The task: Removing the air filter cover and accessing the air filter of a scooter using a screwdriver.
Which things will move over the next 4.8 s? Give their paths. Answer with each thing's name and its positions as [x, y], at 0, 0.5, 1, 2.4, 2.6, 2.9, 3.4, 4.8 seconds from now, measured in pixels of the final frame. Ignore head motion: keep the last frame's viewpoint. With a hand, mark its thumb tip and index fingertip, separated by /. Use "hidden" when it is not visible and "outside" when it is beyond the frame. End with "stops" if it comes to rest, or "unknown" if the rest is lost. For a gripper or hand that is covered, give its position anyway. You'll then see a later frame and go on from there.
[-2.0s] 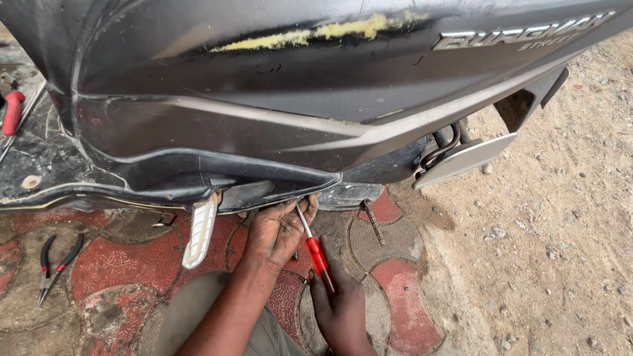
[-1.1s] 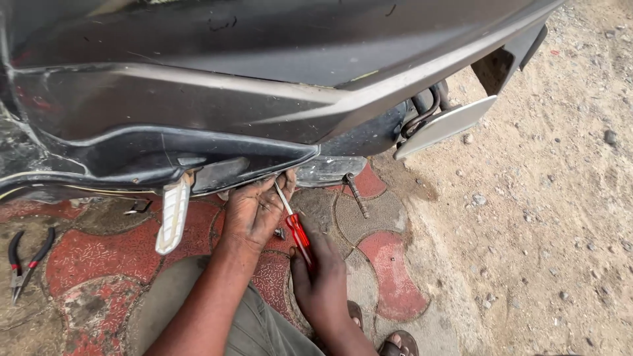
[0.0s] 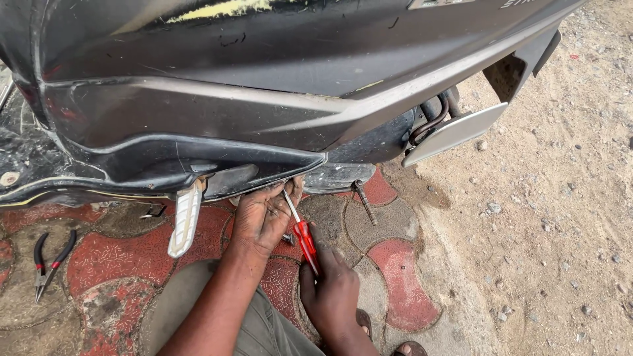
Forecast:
red-handled screwdriver: [302, 233] [303, 233] [300, 231] hidden [351, 290] [333, 302] [335, 303] [356, 302]
left hand: [278, 184]/[280, 164] [278, 183]/[281, 166] [282, 188]/[287, 171] [270, 177]/[267, 178] [266, 178]/[260, 180] [266, 175]/[259, 177] [266, 173]/[270, 184] [283, 178]/[288, 187]
right hand: [308, 264]/[316, 221] [310, 265]/[321, 221] [288, 275]/[282, 233] unknown

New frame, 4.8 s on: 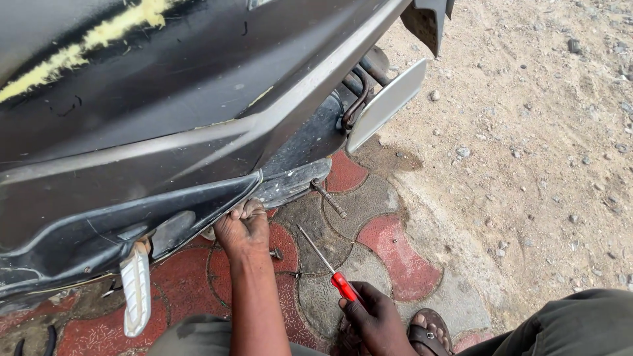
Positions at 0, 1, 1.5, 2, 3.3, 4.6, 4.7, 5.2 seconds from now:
red-handled screwdriver: [338, 280] [346, 281] [354, 276] [367, 261] [377, 260] [339, 232] [344, 227] [350, 220]
left hand: [216, 191]/[224, 198] [222, 190]/[229, 203] [269, 203]/[278, 208] [317, 245]/[311, 258] [300, 170]/[297, 172] [278, 177]/[281, 177] [278, 177]/[285, 177] [293, 174]/[303, 177]
right hand: [342, 303]/[343, 291] [348, 304]/[350, 292] [354, 295]/[353, 289] [363, 284]/[358, 279] [381, 284]/[372, 278] [334, 253]/[325, 247] [336, 251]/[329, 245] [358, 241]/[329, 244]

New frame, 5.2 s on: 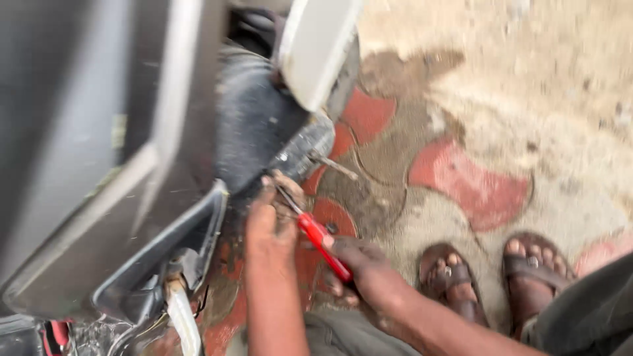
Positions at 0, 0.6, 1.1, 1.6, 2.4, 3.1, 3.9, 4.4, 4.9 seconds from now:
red-handled screwdriver: [311, 227] [314, 240] [316, 240] [291, 256] [363, 247] [404, 219] [414, 226] stops
black plastic air filter cover: [252, 124] [252, 124] [252, 124] [252, 124] [252, 124] [252, 124] [265, 158] stops
left hand: [267, 178]/[278, 175] [268, 199]/[274, 202] [264, 196]/[271, 197] [256, 197]/[264, 195] [238, 188]/[245, 184] [298, 230]/[301, 235] [244, 219]/[246, 207] [259, 215]/[256, 221] [267, 220]/[257, 201]
right hand: [335, 241]/[315, 248] [335, 274]/[323, 236] [325, 273]/[331, 234] [300, 284]/[305, 242] [388, 266]/[382, 257] [397, 234]/[400, 222] [296, 156]/[286, 110] [271, 164]/[293, 106] [290, 148]/[298, 124]

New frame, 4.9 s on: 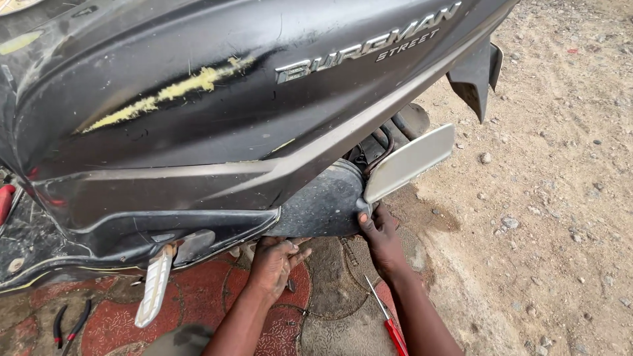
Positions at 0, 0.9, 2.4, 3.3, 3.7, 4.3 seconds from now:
black plastic air filter cover: [320, 206] [321, 197] [317, 205] [303, 188] [321, 206] [325, 224]
dark square foam piece: hidden hidden [477, 256] outside stops
left hand: [295, 245]/[298, 227] [271, 223]/[275, 210] [291, 235]/[268, 216] [288, 228]/[290, 222] [301, 243]/[299, 232] [275, 255]/[273, 238]
right hand: [361, 214]/[360, 200] [405, 215]/[377, 202] [379, 200]/[362, 199] [370, 192]/[353, 198] [383, 209]/[367, 219] [384, 238]/[367, 236]

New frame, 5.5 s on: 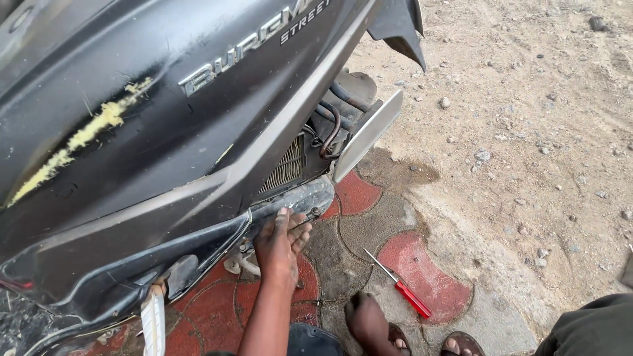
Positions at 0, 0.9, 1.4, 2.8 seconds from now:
left hand: [284, 214]/[290, 214] [295, 201]/[302, 205] [295, 205]/[302, 208] [262, 239]/[265, 235]
right hand: [349, 303]/[356, 302] [357, 299]/[356, 305] [344, 219]/[342, 209] [325, 186]/[317, 188]

